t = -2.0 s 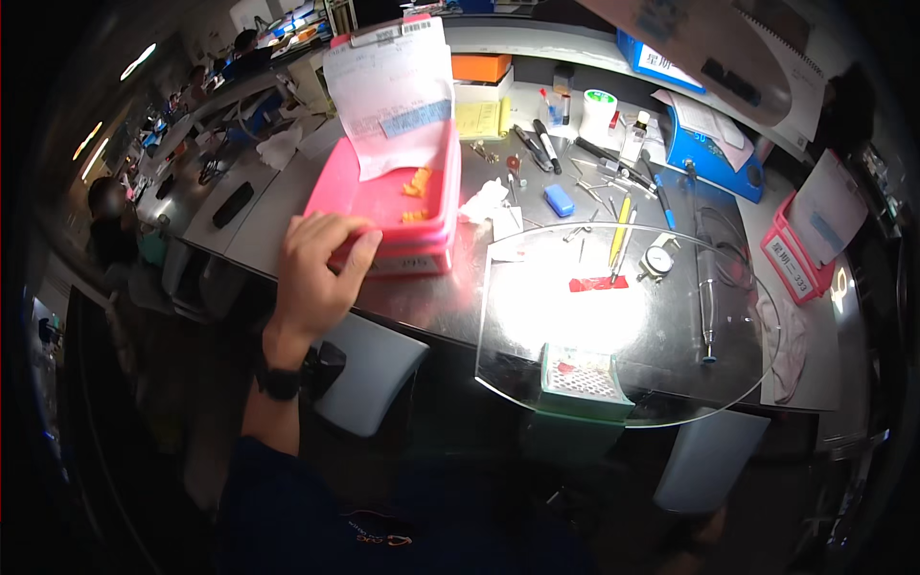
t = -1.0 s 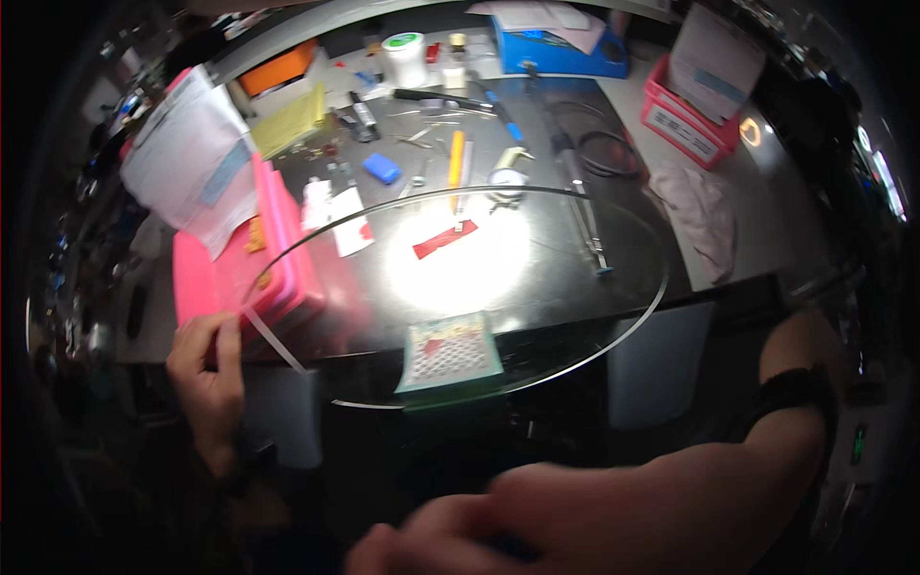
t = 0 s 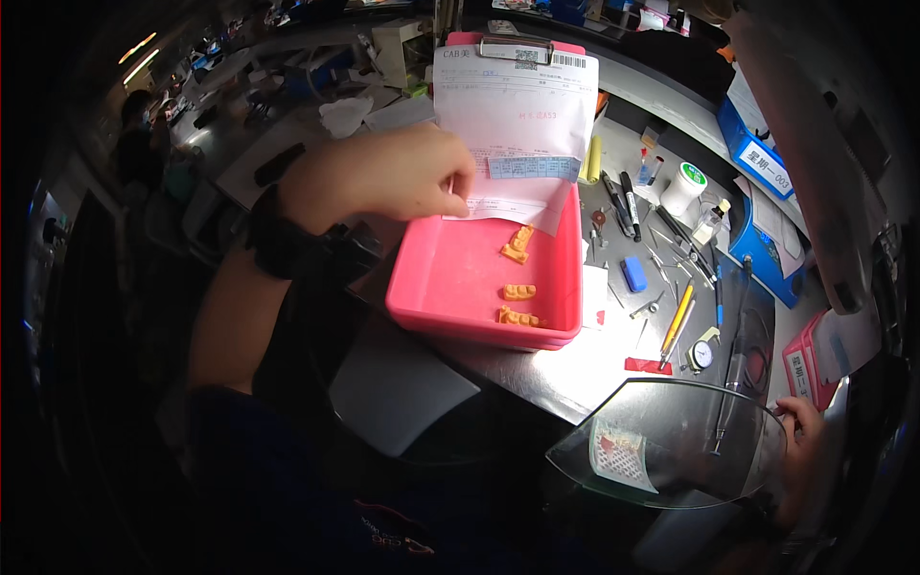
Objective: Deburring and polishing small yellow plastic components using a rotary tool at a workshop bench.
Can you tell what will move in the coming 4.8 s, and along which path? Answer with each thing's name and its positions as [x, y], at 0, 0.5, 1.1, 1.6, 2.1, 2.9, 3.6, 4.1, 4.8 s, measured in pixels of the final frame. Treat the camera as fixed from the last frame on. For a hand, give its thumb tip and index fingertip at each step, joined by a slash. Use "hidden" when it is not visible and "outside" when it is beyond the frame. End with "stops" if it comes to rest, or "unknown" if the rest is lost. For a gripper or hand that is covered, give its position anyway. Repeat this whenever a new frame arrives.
yellow dental model with honeycomb base: [519, 318] [519, 318] [519, 318] [519, 318] [519, 318] [519, 318] [519, 318] [485, 301] [529, 232]
left hand: [457, 208]/[449, 193] [476, 263]/[472, 230] [478, 378]/[461, 344] [443, 360]/[448, 358] [439, 359]/[443, 358] [436, 354]/[440, 354] [436, 331]/[439, 343] [459, 338]/[452, 344] [475, 355]/[440, 317]
right hand: [792, 416]/[787, 406] [734, 301]/[722, 289] [569, 309]/[546, 291] [518, 342]/[519, 328] [552, 275]/[534, 261] [555, 349]/[559, 340] [548, 244]/[559, 244] [518, 309]/[532, 306] [566, 260]/[577, 251]

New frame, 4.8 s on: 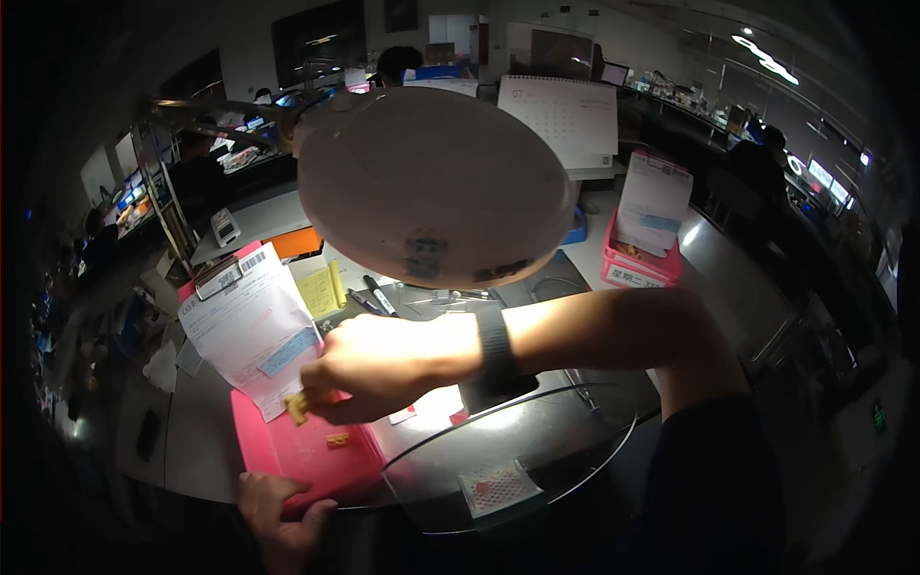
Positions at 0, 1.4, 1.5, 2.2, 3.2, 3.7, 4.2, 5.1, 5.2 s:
yellow dental model with honeycomb base: [296, 408] [539, 407] [540, 408] [527, 391] [513, 421] stops
left hand: [330, 505]/[298, 495] [462, 460]/[462, 458] [461, 456]/[461, 453] [469, 534]/[470, 528] [504, 545]/[503, 531] [520, 561]/[522, 529] [481, 569]/[474, 548] [595, 544]/[592, 539] [595, 544]/[593, 539]
right hand: [328, 411]/[335, 395] [542, 421]/[535, 425] [543, 423]/[537, 426] [534, 396]/[527, 404] [644, 548]/[643, 538] [599, 536]/[603, 525] [602, 540]/[610, 529] [608, 546]/[606, 541] [607, 552]/[608, 542]

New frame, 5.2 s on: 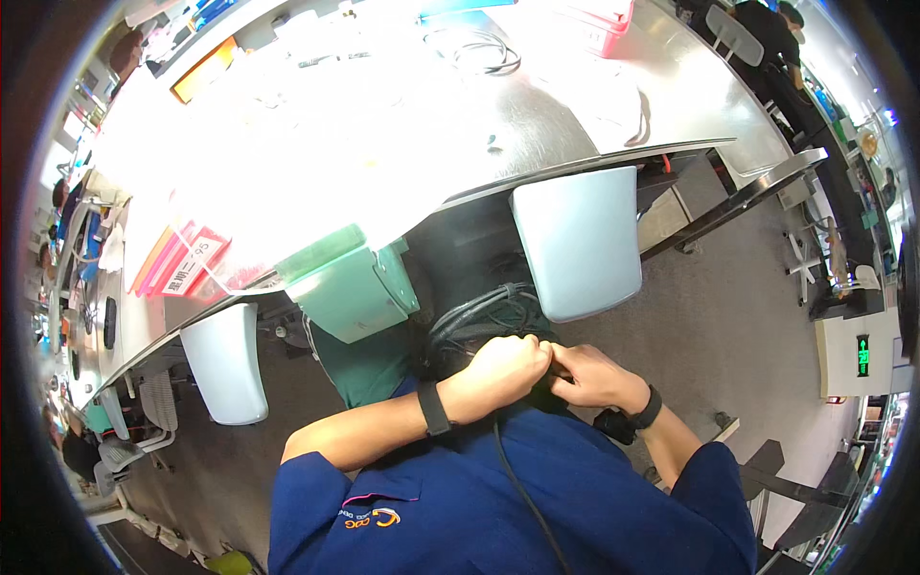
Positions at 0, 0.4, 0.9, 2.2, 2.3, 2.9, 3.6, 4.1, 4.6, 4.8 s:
left hand: [534, 364]/[532, 357] [517, 352]/[499, 356] [440, 397]/[440, 397] [460, 354]/[450, 350] [445, 362]/[438, 357] [393, 446]/[398, 437] [370, 446]/[364, 446] [364, 460]/[369, 456] [313, 443]/[315, 429] [120, 353]/[134, 359]
right hand: [551, 379]/[553, 365] [553, 366]/[569, 363] [602, 391]/[603, 385] [640, 385]/[640, 374] [649, 377]/[650, 369] [616, 390]/[603, 385] [503, 377]/[504, 362] [469, 378]/[467, 362] [703, 290]/[704, 288] [729, 209]/[730, 209]

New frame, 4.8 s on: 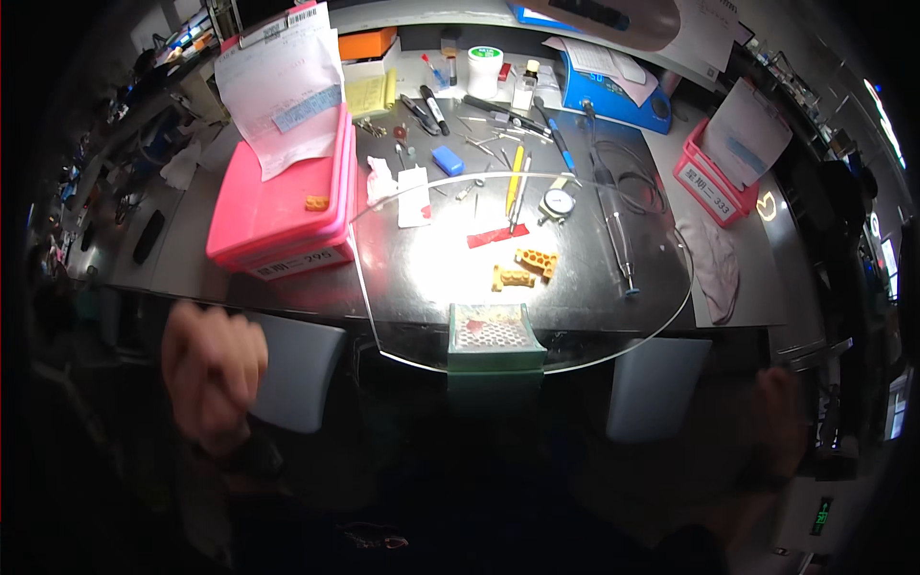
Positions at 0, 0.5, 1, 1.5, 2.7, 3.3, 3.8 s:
left hand: [210, 350]/[226, 362] [476, 231]/[476, 237] [477, 235]/[479, 230] [473, 235]/[479, 222] [479, 249]/[481, 228] [478, 255]/[484, 234] [474, 246]/[482, 235]
right hand: [757, 381]/[757, 378] [558, 228]/[541, 245] [494, 199]/[477, 213] [500, 245]/[489, 212] [500, 260]/[497, 229] stops

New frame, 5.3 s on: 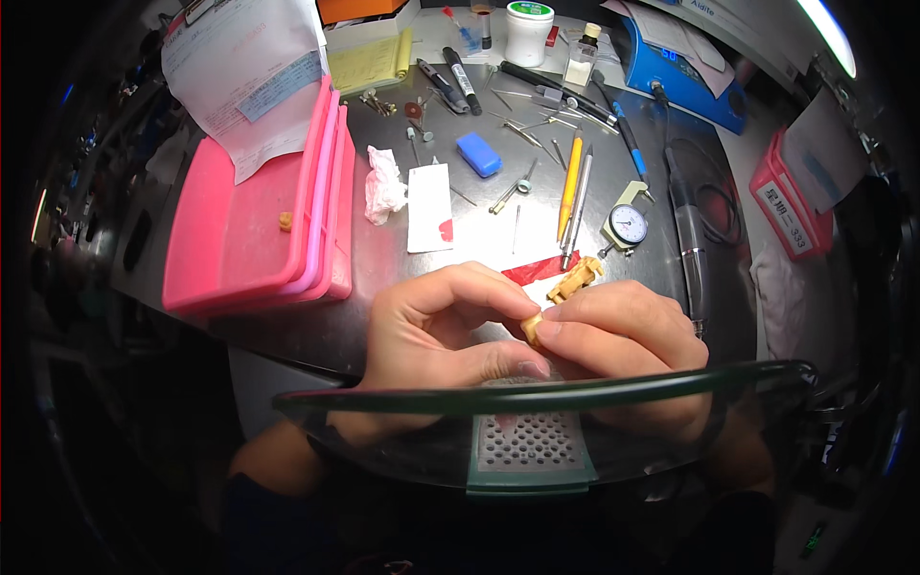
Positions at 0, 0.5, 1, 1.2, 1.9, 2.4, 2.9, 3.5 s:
small yellow tooth die: [533, 331] [548, 334] [546, 332] [547, 332] [539, 333] [538, 320] [519, 311] [496, 300]
small ivory dental crown: [532, 325] [547, 328] [545, 325] [544, 325] [537, 328] [535, 314] [522, 316] [508, 318]
dark corded rotary handpiece: [687, 252] [687, 252] [687, 252] [687, 252] [687, 252] [687, 252] [687, 252] [717, 166]
left hand: [530, 362]/[529, 309] [528, 355]/[534, 319] [525, 354]/[527, 319] [522, 354]/[526, 317] [513, 351]/[528, 322] [514, 333]/[519, 313] [500, 303]/[499, 284] [384, 317]/[376, 295]
right hand: [553, 363]/[547, 327] [552, 346]/[561, 316] [550, 347]/[559, 315] [548, 344]/[562, 311] [541, 359]/[558, 320] [549, 344]/[562, 309] [667, 251]/[680, 235] [723, 155]/[707, 164]

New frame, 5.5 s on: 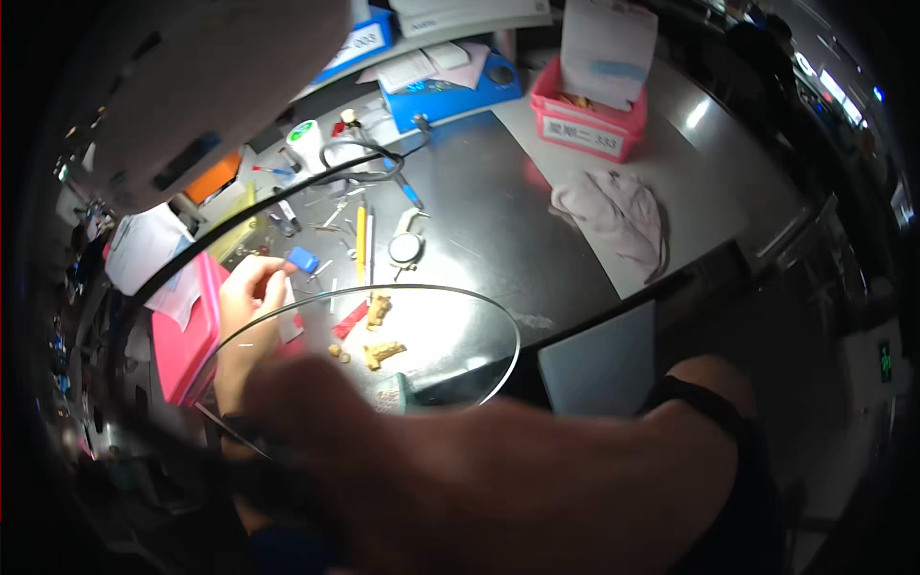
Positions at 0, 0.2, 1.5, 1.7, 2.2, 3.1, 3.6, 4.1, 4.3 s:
small ivory dental crown: [344, 358] [344, 358] [344, 358] [344, 358] [344, 358] [352, 354] [358, 351] [360, 368] [324, 348]
dark corded rotary handpiece: hidden hidden [431, 132] [394, 153] [350, 177] [400, 295] [431, 301] [405, 352] [418, 327]
thin metal grinding bur: hidden [277, 264] [352, 220] [347, 217] hidden hidden [371, 310] [368, 348] [380, 332]
left hand: [290, 271]/[298, 264] [270, 283]/[280, 279] [331, 248]/[350, 233] [334, 246]/[352, 222] [336, 247]/[319, 206] [352, 369]/[350, 353] [368, 362]/[351, 356] [366, 384]/[354, 363] [328, 356]/[317, 339]
right hand: [405, 525]/[337, 378] [443, 527]/[384, 391] [486, 38]/[499, 70] [441, 62]/[453, 92] [400, 95]/[381, 116] [382, 281]/[354, 298] [406, 295]/[395, 282] [401, 359]/[380, 334] [415, 325]/[395, 320]

